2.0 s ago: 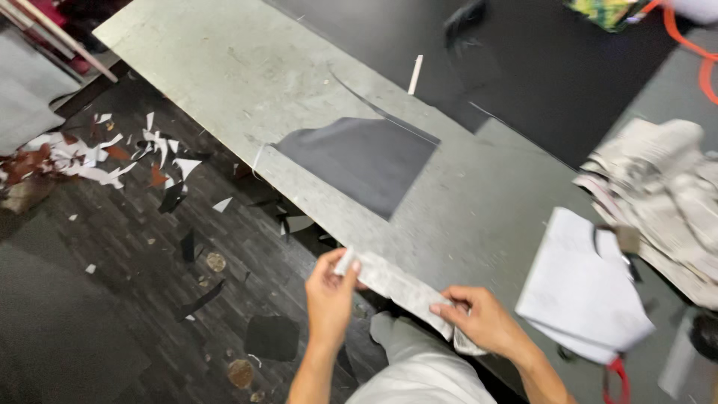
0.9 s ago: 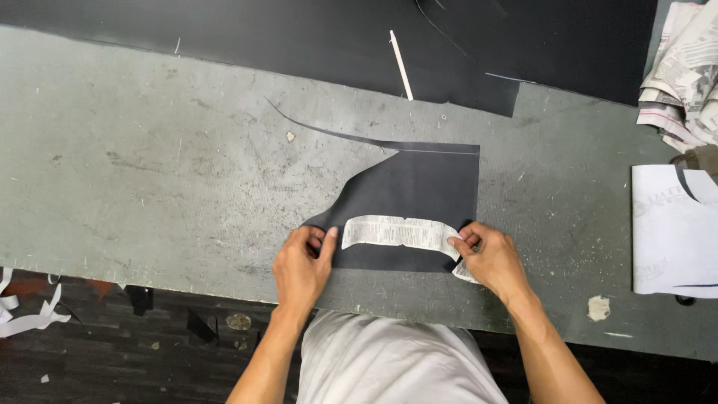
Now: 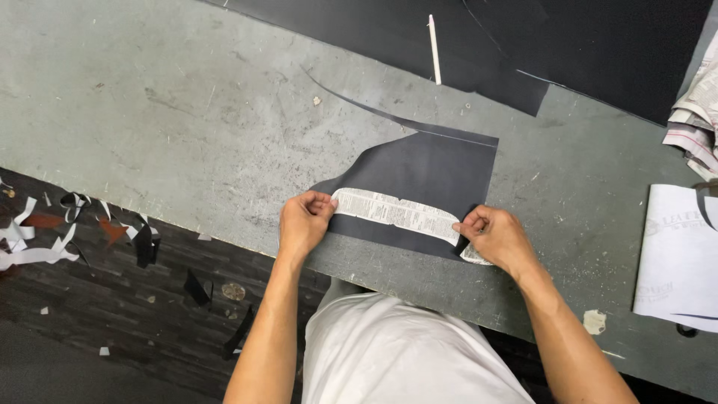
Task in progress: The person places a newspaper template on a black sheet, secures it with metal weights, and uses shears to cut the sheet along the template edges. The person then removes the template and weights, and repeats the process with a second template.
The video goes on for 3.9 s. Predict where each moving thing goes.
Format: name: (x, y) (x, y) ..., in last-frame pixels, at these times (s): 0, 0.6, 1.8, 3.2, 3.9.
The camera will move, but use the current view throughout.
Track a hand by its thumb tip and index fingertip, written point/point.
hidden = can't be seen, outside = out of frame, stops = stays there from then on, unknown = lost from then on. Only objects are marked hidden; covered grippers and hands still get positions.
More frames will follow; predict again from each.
long newspaper template strip: (396, 212) (310, 180) (386, 208) (427, 210) (402, 213)
small newspaper template piece: (475, 255) (515, 239) outside stops
left hand: (334, 202)/(332, 202) (362, 234)/(357, 228) (407, 255)/(408, 228) (451, 266)/(453, 233) (392, 239)/(387, 211)
right hand: (456, 231)/(464, 232) (525, 212)/(520, 211) outside outside (438, 226)/(455, 213)

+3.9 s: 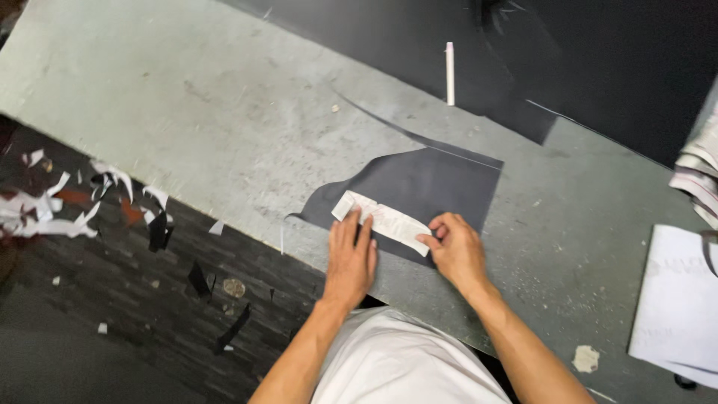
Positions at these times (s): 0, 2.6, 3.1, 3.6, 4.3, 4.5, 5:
right hand: (418, 238)/(435, 228) outside outside outside outside outside outside

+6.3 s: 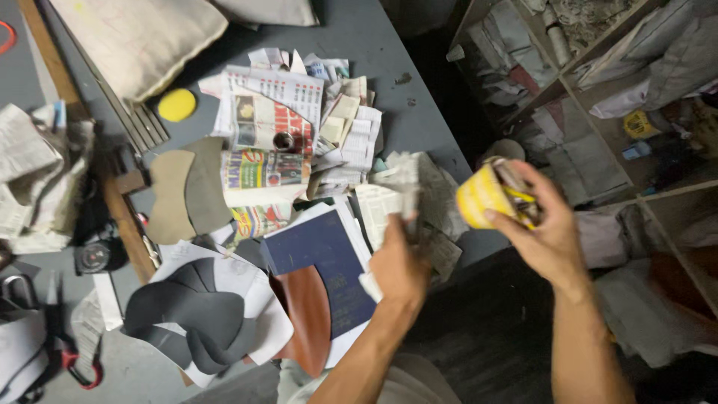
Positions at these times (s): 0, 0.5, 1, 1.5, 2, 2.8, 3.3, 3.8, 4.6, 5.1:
long newspaper template strip: hidden hidden (337, 346) outside outside outside outside outside outside outside
yellow cup of pens: (496, 196) (473, 186) (456, 229) (456, 229) hidden hidden hidden hidden hidden hidden
left hand: (420, 246)/(403, 226) (464, 260)/(440, 230) (350, 342)/(350, 317) outside outside outside outside outside outside outside
right hand: (490, 214)/(512, 165) (467, 212)/(483, 161) (453, 265)/(484, 189) outside outside outside outside outside outside outside

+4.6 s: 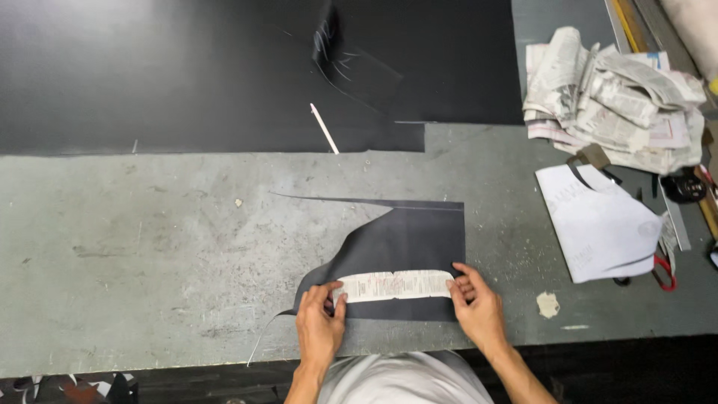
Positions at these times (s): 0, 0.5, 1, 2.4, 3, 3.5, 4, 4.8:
long newspaper template strip: (394, 285) (391, 286) (374, 296) (368, 293) (368, 293) (365, 295) (363, 290) (355, 297)
black sheet offcut: (398, 256) (398, 256) (385, 265) (381, 269) (382, 265) (381, 267) (373, 263) (373, 263)
left hand: (343, 299)/(339, 285) (342, 295)/(338, 282) (322, 299)/(318, 286) (301, 303)/(307, 284) (293, 305)/(307, 285) (284, 309)/(302, 284) (331, 292)/(307, 278) (365, 302)/(301, 280)
right hand: (448, 285)/(454, 265) (445, 291)/(452, 268) (428, 304)/(432, 274) (421, 304)/(429, 281) (421, 304)/(431, 281) (418, 303)/(429, 280) (421, 299)/(432, 276) (620, 165)/(617, 158)

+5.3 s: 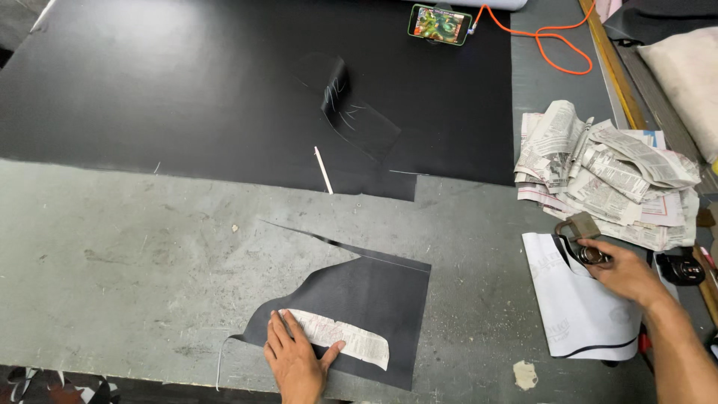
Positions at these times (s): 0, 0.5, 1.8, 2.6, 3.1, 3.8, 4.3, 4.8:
long newspaper template strip: (335, 336) (337, 330) (319, 320) (328, 328) (332, 331) (330, 328) (325, 325) (322, 326)
metal socket weight: (587, 255) (606, 238) hidden (275, 312) stops
metal socket weight: (602, 258) (605, 217) (306, 323) (361, 338) stops
left hand: (342, 343)/(281, 311) (338, 339)/(275, 309) (266, 323)/(268, 304) (261, 322)/(259, 303) (273, 323)/(271, 319) (269, 318)/(269, 317) (266, 315)/(264, 315) (263, 315)/(263, 314)
right hand: (587, 271)/(580, 242) (592, 240)/(596, 219) (308, 334)/(308, 317) (388, 324)/(384, 316) (382, 350)/(379, 323) (381, 350)/(393, 344) (381, 347)/(391, 349) (381, 342)/(389, 344)

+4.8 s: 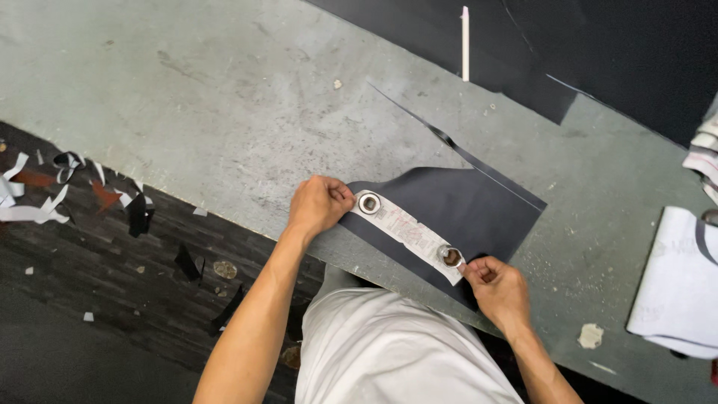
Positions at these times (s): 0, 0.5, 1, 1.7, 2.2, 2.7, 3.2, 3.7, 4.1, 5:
red-handled shears: outside outside outside outside (682, 396) outside (425, 355) (418, 343) (417, 346) (438, 339)
left hand: (349, 201)/(349, 199) (350, 203)/(347, 200) (347, 213)/(342, 198) (475, 281)/(482, 245) (473, 275)/(468, 258) (468, 280)/(468, 261) (464, 276)/(472, 261) (460, 280)/(472, 263) stops
right hand: (463, 268)/(468, 272) (460, 268)/(466, 274) (522, 283)/(521, 285) (702, 375)/outside outside outside (380, 385)/(392, 370) (372, 360)/(383, 358) (372, 361)/(382, 359) (393, 361)/(403, 358)

